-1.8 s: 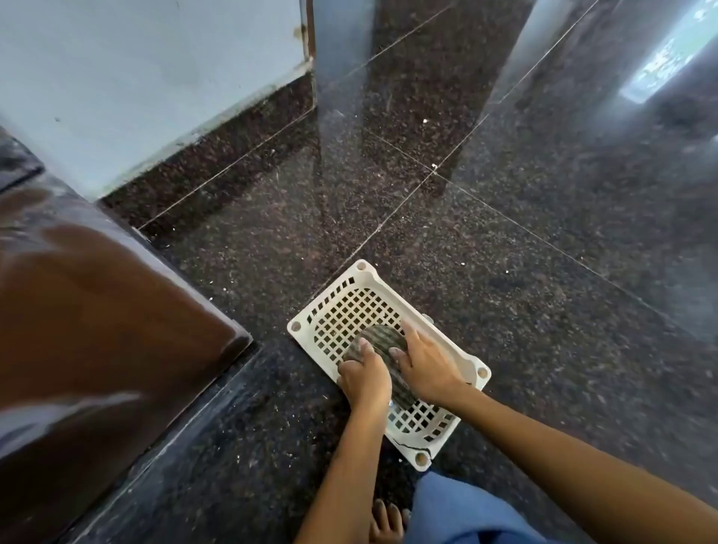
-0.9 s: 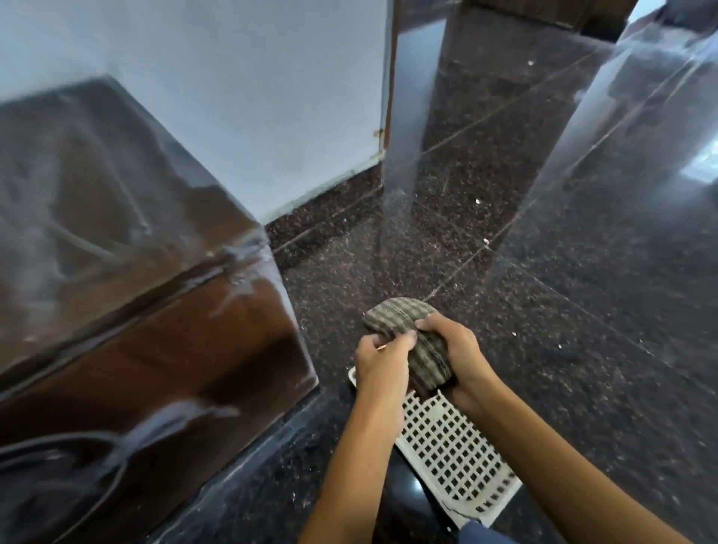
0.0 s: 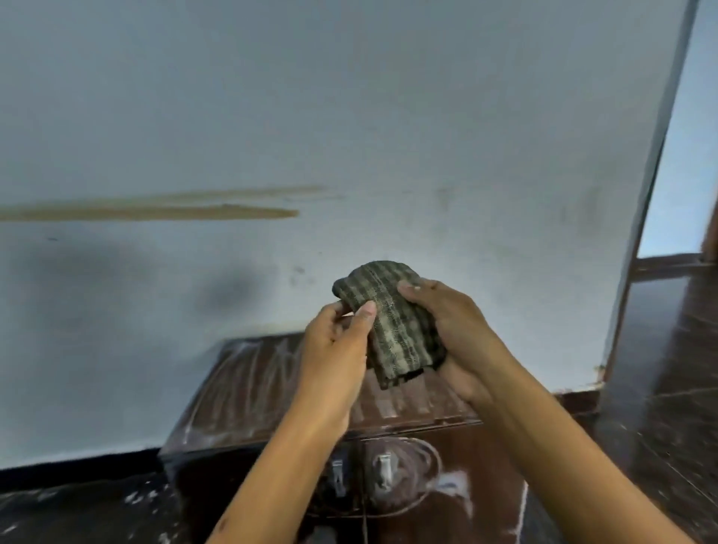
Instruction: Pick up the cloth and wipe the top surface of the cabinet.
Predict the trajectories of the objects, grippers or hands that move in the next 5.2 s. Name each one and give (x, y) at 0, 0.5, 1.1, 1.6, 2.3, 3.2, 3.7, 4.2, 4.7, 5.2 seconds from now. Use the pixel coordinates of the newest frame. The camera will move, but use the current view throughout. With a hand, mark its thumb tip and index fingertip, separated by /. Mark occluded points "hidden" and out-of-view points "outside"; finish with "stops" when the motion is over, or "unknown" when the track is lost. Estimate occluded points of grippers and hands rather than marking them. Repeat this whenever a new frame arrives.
green checked cloth: (389, 319) (225, 403) (188, 383) (183, 411) (173, 416) (176, 429) (183, 420) (187, 410) (186, 408) (189, 397)
left hand: (371, 301)/(377, 298) (211, 386)/(209, 413) (107, 400)/(129, 419) (115, 403)/(168, 430) (94, 399)/(146, 428) (132, 385)/(157, 417) (145, 384)/(169, 412) (149, 384)/(164, 403) (143, 380)/(165, 409) (136, 381)/(157, 409)
right hand: (397, 285)/(387, 287) (224, 394)/(214, 383) (160, 397)/(174, 370) (143, 442)/(160, 415) (144, 443)/(149, 417) (131, 477)/(145, 431) (133, 465)/(151, 426) (142, 449)/(160, 400) (151, 439)/(165, 400) (162, 415)/(173, 388)

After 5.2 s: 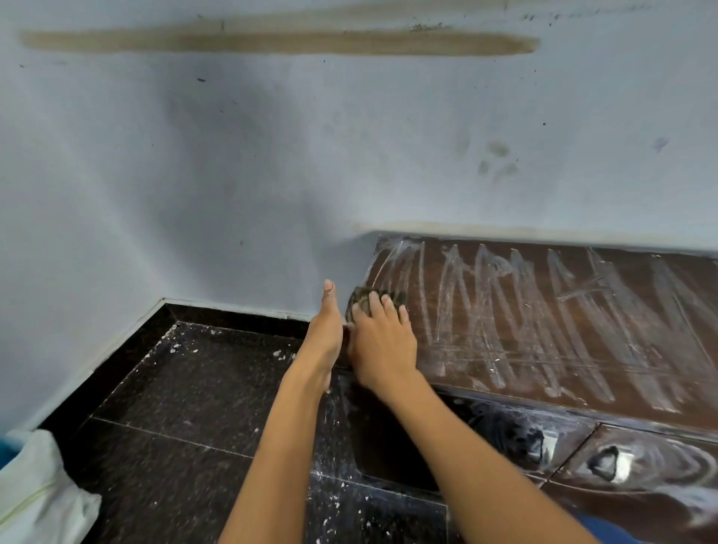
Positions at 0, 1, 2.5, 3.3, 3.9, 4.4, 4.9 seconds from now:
green checked cloth: (376, 305) (378, 303) (387, 303) (388, 295) (397, 281) (398, 279) (395, 263)
left hand: (330, 280)/(340, 309) (338, 279)/(348, 303) (344, 282)/(358, 296) (351, 296)/(368, 310) (359, 322)/(355, 296) (352, 322)/(357, 291) (358, 318)/(359, 286)
right hand: (351, 321)/(356, 289) (351, 316)/(359, 285) (362, 326)/(371, 290) (365, 315)/(370, 280) (376, 290)/(376, 272) (376, 288)/(379, 271) (373, 272)/(378, 255)

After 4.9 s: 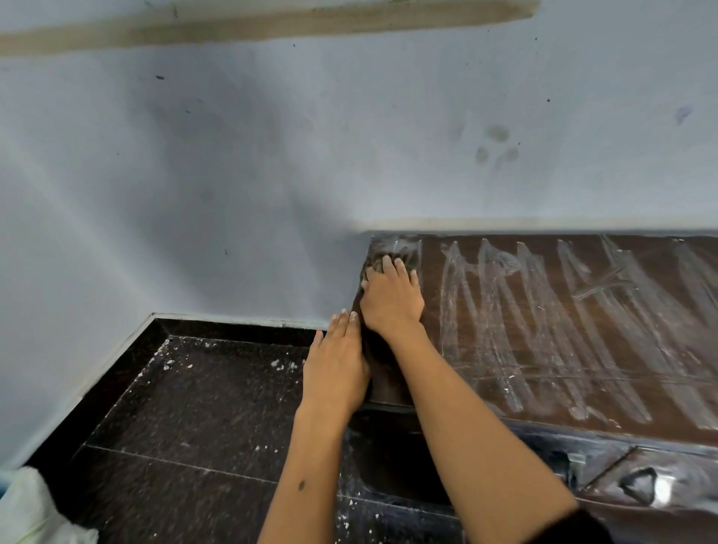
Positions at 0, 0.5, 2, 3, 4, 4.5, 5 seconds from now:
green checked cloth: (390, 268) (389, 259) (388, 231) (385, 256) (418, 291) (434, 341) (441, 350)
left hand: (353, 335)/(352, 298) (356, 336)/(354, 300) (387, 320)/(374, 293) (355, 327)/(350, 299) (372, 331)/(365, 297) (376, 329)/(364, 296) (390, 339)/(381, 305)
right hand: (368, 280)/(372, 260) (368, 270)/(370, 256) (369, 246)/(368, 231) (368, 270)/(364, 254) (400, 305)/(400, 284) (412, 360)/(411, 325) (414, 381)/(418, 341)

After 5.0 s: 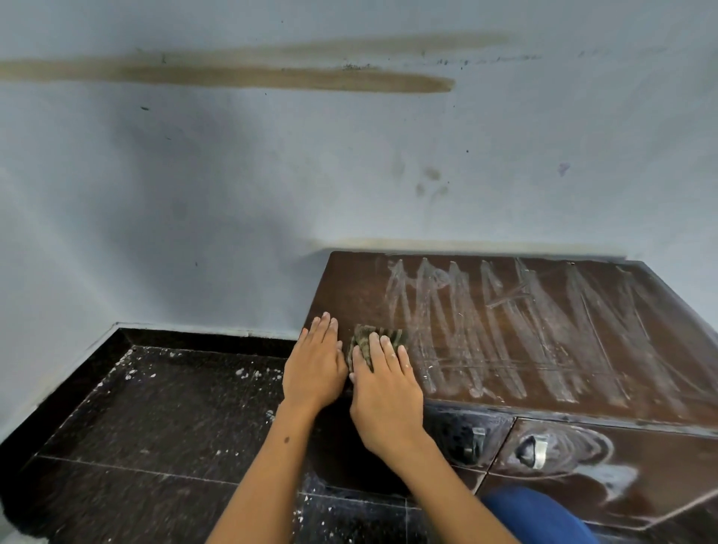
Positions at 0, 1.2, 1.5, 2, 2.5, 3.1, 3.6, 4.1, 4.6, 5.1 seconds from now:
green checked cloth: (376, 345) (391, 334) (395, 342) (393, 341) (399, 351) (409, 339) (416, 337) (417, 334) (415, 331) (408, 308)
left hand: (337, 338)/(331, 310) (350, 331)/(337, 307) (350, 330)/(338, 305) (348, 330)/(336, 306) (347, 332)/(337, 306) (348, 329)/(338, 305) (356, 325)/(345, 301) stops
right hand: (353, 370)/(359, 339) (370, 350)/(370, 320) (374, 358)/(375, 329) (372, 359)/(371, 329) (383, 379)/(379, 340) (393, 354)/(389, 327) (399, 358)/(396, 328) (399, 351)/(398, 321) (396, 353)/(395, 323) (385, 324)/(391, 300)

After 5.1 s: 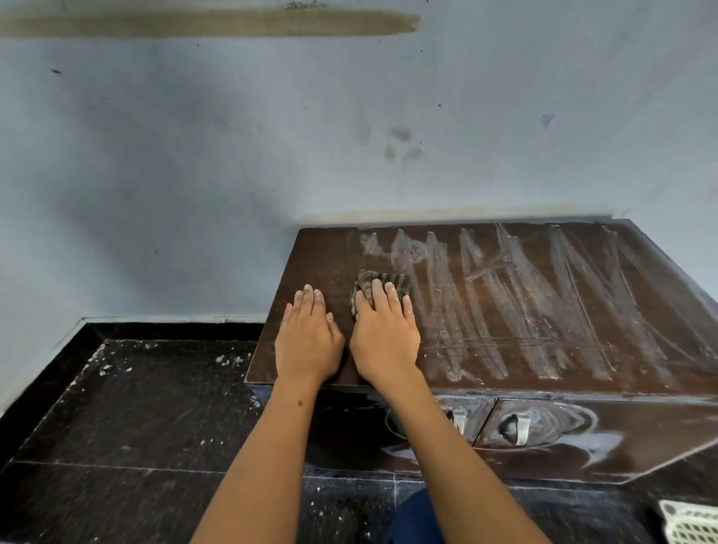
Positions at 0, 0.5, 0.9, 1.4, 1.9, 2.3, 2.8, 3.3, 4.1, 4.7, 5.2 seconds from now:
green checked cloth: (380, 289) (375, 246) (380, 235) (384, 224) (326, 230) (394, 233) (398, 251) (412, 295) (419, 306) (429, 334) (268, 332)
left hand: (326, 311)/(315, 283) (328, 313)/(317, 285) (328, 313)/(316, 283) (329, 310)/(316, 281) (326, 313)/(314, 282) (325, 310)/(314, 281) (339, 306)/(325, 276) (360, 315)/(351, 285) (362, 320)/(351, 291) (325, 319)/(310, 291) (220, 326)/(221, 319)
right hand: (356, 309)/(363, 282) (359, 263)/(363, 241) (358, 252)/(367, 230) (369, 241)/(370, 226) (316, 249)/(315, 232) (378, 249)/(381, 230) (384, 264)/(383, 247) (395, 308)/(394, 285) (400, 327)/(401, 297) (409, 364)/(410, 326) (237, 385)/(238, 330)

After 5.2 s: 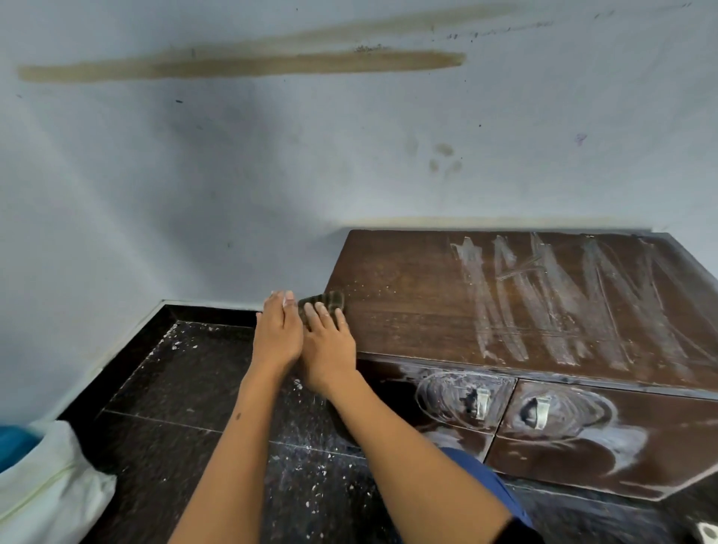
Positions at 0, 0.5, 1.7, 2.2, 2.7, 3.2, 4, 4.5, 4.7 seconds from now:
green checked cloth: (322, 307) (428, 262) (477, 300) (487, 293) (490, 290) (492, 289) (503, 317) (480, 269) (500, 313)
left hand: (288, 295)/(286, 293) (303, 286)/(311, 300) (435, 298)/(423, 278) (449, 301)/(438, 279) (450, 305)/(437, 282) (450, 304)/(437, 279) (446, 298)/(435, 272) stops
right hand: (296, 347)/(299, 304) (414, 278)/(416, 257) (461, 314)/(459, 291) (469, 307)/(467, 287) (474, 303)/(470, 284) (477, 303)/(472, 282) (486, 339)/(483, 309) (466, 282)/(462, 263) (485, 336)/(480, 312)

